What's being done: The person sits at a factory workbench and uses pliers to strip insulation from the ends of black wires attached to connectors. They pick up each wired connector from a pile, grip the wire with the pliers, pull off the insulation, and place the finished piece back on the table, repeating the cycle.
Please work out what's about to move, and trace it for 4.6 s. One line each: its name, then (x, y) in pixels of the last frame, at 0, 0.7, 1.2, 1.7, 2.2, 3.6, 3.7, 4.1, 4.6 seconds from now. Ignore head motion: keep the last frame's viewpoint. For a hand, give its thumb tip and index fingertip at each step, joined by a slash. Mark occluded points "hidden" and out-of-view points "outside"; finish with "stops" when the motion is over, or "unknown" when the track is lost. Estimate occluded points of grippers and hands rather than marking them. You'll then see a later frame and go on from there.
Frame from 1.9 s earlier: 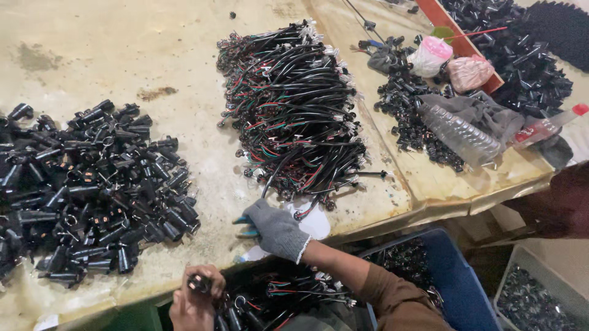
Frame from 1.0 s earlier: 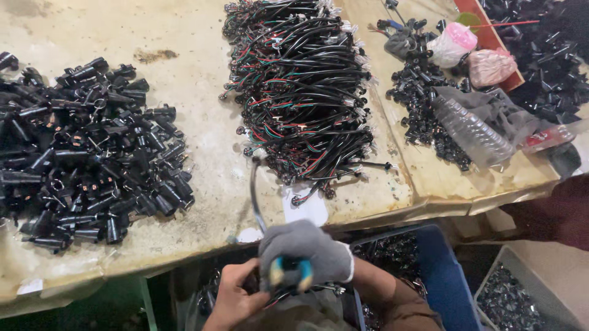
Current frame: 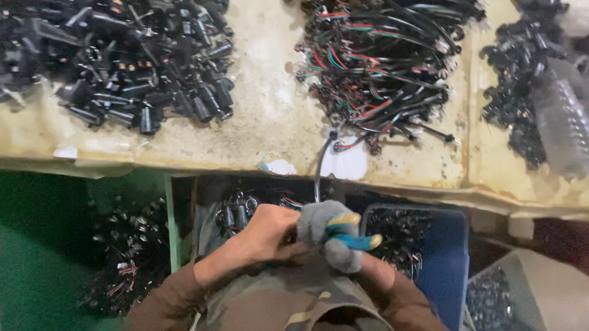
blue and yellow handled pliers: (345, 234) (480, 138) (304, 140) (353, 164) (311, 202) (364, 246) (352, 237) (300, 65) (303, 135)
black ignition lock barrel: hidden (217, 91) (252, 141) (281, 192) (286, 216) (298, 244) (296, 232) (262, 232) hidden
black wire with connectors: hidden hidden (321, 108) (354, 116) (309, 142) (323, 184) (330, 175) (304, 239) hidden
left hand: (304, 250)/(305, 234) (238, 104)/(216, 89) (262, 152)/(251, 131) (299, 210)/(293, 192) (296, 229)/(292, 218) (320, 250)/(319, 234) (318, 245)/(322, 228) (265, 248)/(279, 235) outside
right hand: (345, 246)/(332, 235) (436, 132)/(443, 117) (296, 149)/(305, 133) (322, 162)/(333, 160) (301, 224)/(298, 205) (343, 257)/(334, 250) (334, 248)/(329, 240) (299, 77)/(309, 75) (292, 144)/(301, 134)

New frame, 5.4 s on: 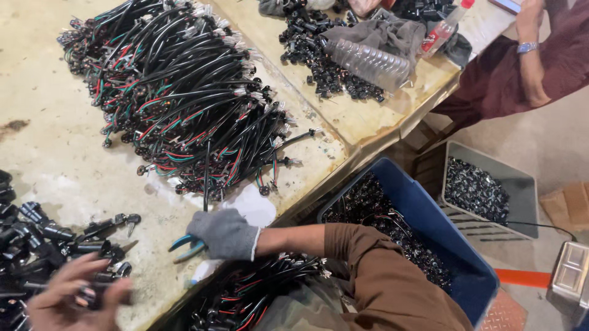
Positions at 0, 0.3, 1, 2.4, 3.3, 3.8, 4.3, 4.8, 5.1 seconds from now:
blue and yellow handled pliers: (190, 246) (243, 196) (228, 290) (193, 144) (207, 233) (240, 289) (241, 303) (213, 302) (216, 303)
black ignition lock barrel: (89, 296) (171, 311) (213, 319) hidden hidden hidden hidden hidden hidden
black wire with connectors: (207, 177) (205, 164) (179, 262) hidden hidden hidden hidden hidden hidden
black ignition lock barrel: hidden hidden hidden hidden (179, 299) (213, 305) (217, 316) (204, 323) (206, 328)
black wire with connectors: hidden hidden hidden hidden (175, 194) (181, 272) (209, 226) (213, 234) (216, 240)
left hand: (125, 278)/(81, 281) (203, 297)/(184, 287) (231, 311)/(223, 298) outside/(215, 306) (169, 304)/(165, 281) (235, 300)/(223, 284) (233, 306)/(223, 289) (232, 312)/(227, 299) (228, 316)/(224, 299)
right hand: (188, 246)/(189, 232) (210, 223)/(213, 226) (223, 322)/(217, 293) (173, 164)/(175, 158) (215, 238)/(207, 228) (231, 304)/(216, 292) (245, 310)/(224, 301) (221, 322)/(204, 306) (213, 319)/(201, 298)

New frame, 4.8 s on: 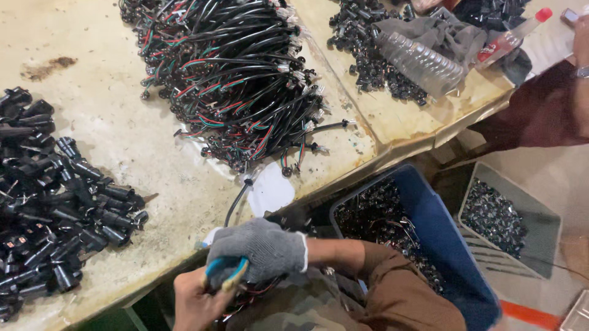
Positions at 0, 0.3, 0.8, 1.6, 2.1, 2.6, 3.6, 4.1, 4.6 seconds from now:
blue and yellow handled pliers: (225, 270) (228, 272) (294, 274) (269, 113) (303, 96) (215, 212) (244, 271) (308, 257) (326, 238)
black ignition lock barrel: (210, 288) (211, 293) (260, 311) hidden hidden hidden hidden hidden hidden
black wire with connectors: (234, 205) (236, 212) (241, 241) hidden hidden hidden hidden hidden hidden
black ignition lock barrel: hidden hidden hidden hidden hidden (102, 236) (240, 279) (275, 295) (280, 295)
black wire with connectors: hidden hidden hidden hidden hidden hidden (187, 228) (219, 245) (229, 247)
left hand: (238, 284)/(235, 270) (234, 287)/(233, 269) (278, 308)/(276, 287) outside/(237, 279) (247, 289)/(253, 265) (138, 242)/(118, 244) (259, 281)/(253, 270) (283, 292)/(270, 272) (289, 292)/(276, 278)
right hand: (230, 291)/(217, 272) (223, 286)/(215, 264) (283, 292)/(274, 288) (243, 126)/(252, 118) (292, 79)/(279, 81) (218, 219)/(209, 204) (238, 276)/(228, 270) (283, 255)/(279, 255) (310, 253)/(311, 258)

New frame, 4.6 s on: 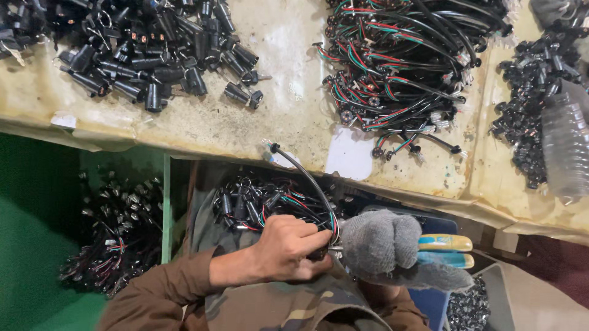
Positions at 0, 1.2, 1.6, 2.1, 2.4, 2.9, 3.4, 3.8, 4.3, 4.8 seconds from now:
blue and yellow handled pliers: (430, 251) (334, 98) (458, 128) (316, 131) (331, 144) (326, 214) (413, 249) (387, 270) (373, 143) (320, 148)
black ignition lock barrel: hidden hidden hidden (263, 82) (252, 76) (292, 212) (307, 244) (309, 246) hidden hidden
black wire with connectors: hidden hidden hidden hidden hidden (302, 141) (307, 169) (316, 175) (307, 229) hidden
black ignition lock barrel: hidden hidden hidden hidden hidden (245, 120) (245, 120) (245, 120) (245, 120) (253, 141)
left hand: (326, 256)/(326, 237) (265, 234)/(291, 207) (252, 29)/(243, 14) (263, 95)/(266, 81) (268, 94)/(264, 73) (308, 231)/(309, 215) (314, 243)/(313, 221) (317, 256)/(324, 227) (261, 248)/(285, 219) (247, 153)/(244, 137)
right hand: (404, 251)/(393, 253) (340, 94)/(347, 91) (423, 98)/(415, 97) (311, 139)/(322, 122) (321, 140)/(331, 131) (314, 228)/(311, 211) (353, 227)/(350, 219) (368, 252)/(369, 252) (355, 138)/(365, 127) (314, 150)/(322, 133)

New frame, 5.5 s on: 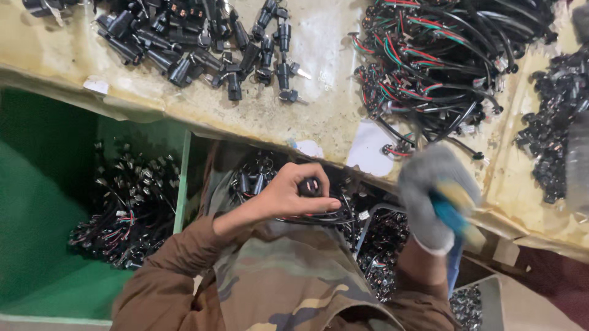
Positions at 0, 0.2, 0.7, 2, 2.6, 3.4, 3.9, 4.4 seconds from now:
blue and yellow handled pliers: (449, 208) (347, 202) (421, 236) (354, 153) (351, 147) (348, 193) (415, 256) (446, 244)
black ignition lock barrel: (310, 187) (315, 204) (329, 231) hidden hidden hidden hidden hidden
black wire with connectors: (417, 136) (312, 134) (334, 155) hidden hidden hidden hidden hidden
black ignition lock barrel: (283, 77) (283, 77) (283, 77) (302, 93) (309, 171) (314, 194) (328, 244) (342, 248)
black wire with connectors: hidden hidden hidden hidden (380, 89) (317, 166) (334, 192) (346, 191)
left hand: (332, 208)/(323, 194) (326, 224)/(324, 211) (333, 235)/(327, 221) (306, 109)/(299, 91) (314, 174)/(319, 177) (317, 217)/(314, 202) (336, 258)/(339, 236) (346, 263)/(339, 243)
right hand: (373, 173)/(379, 168) (332, 210)/(329, 197) (394, 239)/(384, 235) (349, 159)/(355, 145) (344, 152)/(352, 140) (321, 196)/(327, 188) (412, 256)/(409, 252) (432, 263)/(419, 265)

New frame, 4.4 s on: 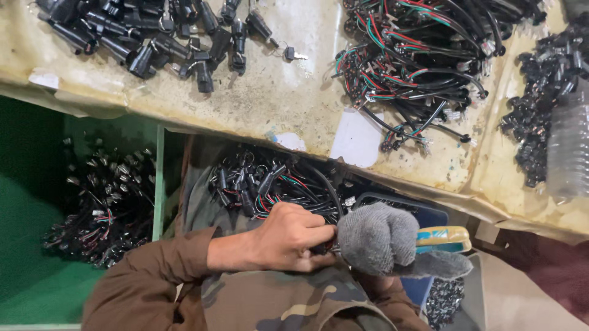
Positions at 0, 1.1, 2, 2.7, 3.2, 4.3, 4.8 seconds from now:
blue and yellow handled pliers: (428, 241) (372, 127) (300, 129) (382, 168) (321, 190) (397, 13) (314, 119)
black ignition lock barrel: hidden hidden (269, 85) (280, 154) (279, 184) hidden hidden
black wire with connectors: hidden (321, 90) (339, 80) (335, 105) (332, 132) hidden hidden
left hand: (329, 259)/(321, 239) (272, 211)/(299, 194) (290, 91)/(268, 63) (287, 165)/(293, 154) (295, 201)/(292, 184) (261, 231)/(294, 205) (258, 27)/(263, 23)
right hand: (413, 262)/(401, 262) (334, 113)/(343, 106) (295, 128)/(308, 115) (345, 164)/(352, 158) (300, 181)/(308, 170) (379, 12)/(398, 4) (303, 129)/(313, 120)

